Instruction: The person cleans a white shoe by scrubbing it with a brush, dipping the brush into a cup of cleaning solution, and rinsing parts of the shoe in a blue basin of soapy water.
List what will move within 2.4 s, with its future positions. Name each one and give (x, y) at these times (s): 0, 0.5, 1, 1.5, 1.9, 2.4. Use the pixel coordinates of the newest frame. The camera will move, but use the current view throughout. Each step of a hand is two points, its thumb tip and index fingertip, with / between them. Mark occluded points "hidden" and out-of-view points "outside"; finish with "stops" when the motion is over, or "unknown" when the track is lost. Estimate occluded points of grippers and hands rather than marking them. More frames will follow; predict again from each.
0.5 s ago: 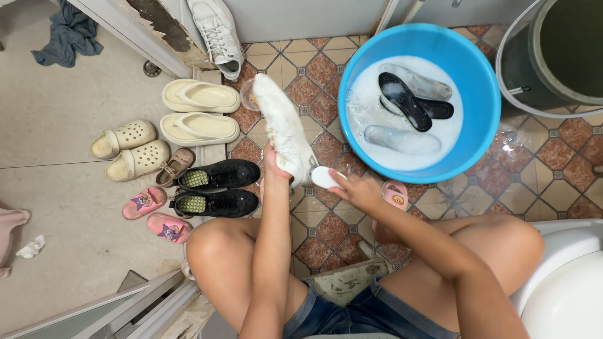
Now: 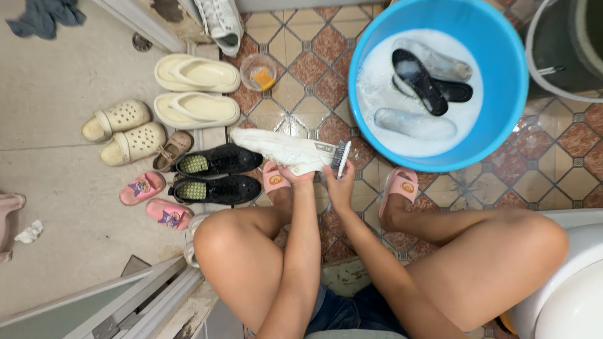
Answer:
white sneaker: (285, 151) (301, 138) (357, 129) (361, 134) stops
white scrub brush: (341, 159) (360, 130) (415, 131) stops
left hand: (278, 156)/(287, 140) (297, 152)/(306, 140) (367, 151)/(345, 141) (374, 158)/(384, 143) (377, 146)/(381, 138) (380, 148)/(383, 141)
right hand: (327, 167)/(341, 159) (351, 148)/(363, 134) (407, 148)/(420, 132) (409, 150)/(419, 135) (407, 152)/(420, 136) (407, 139)/(412, 132)

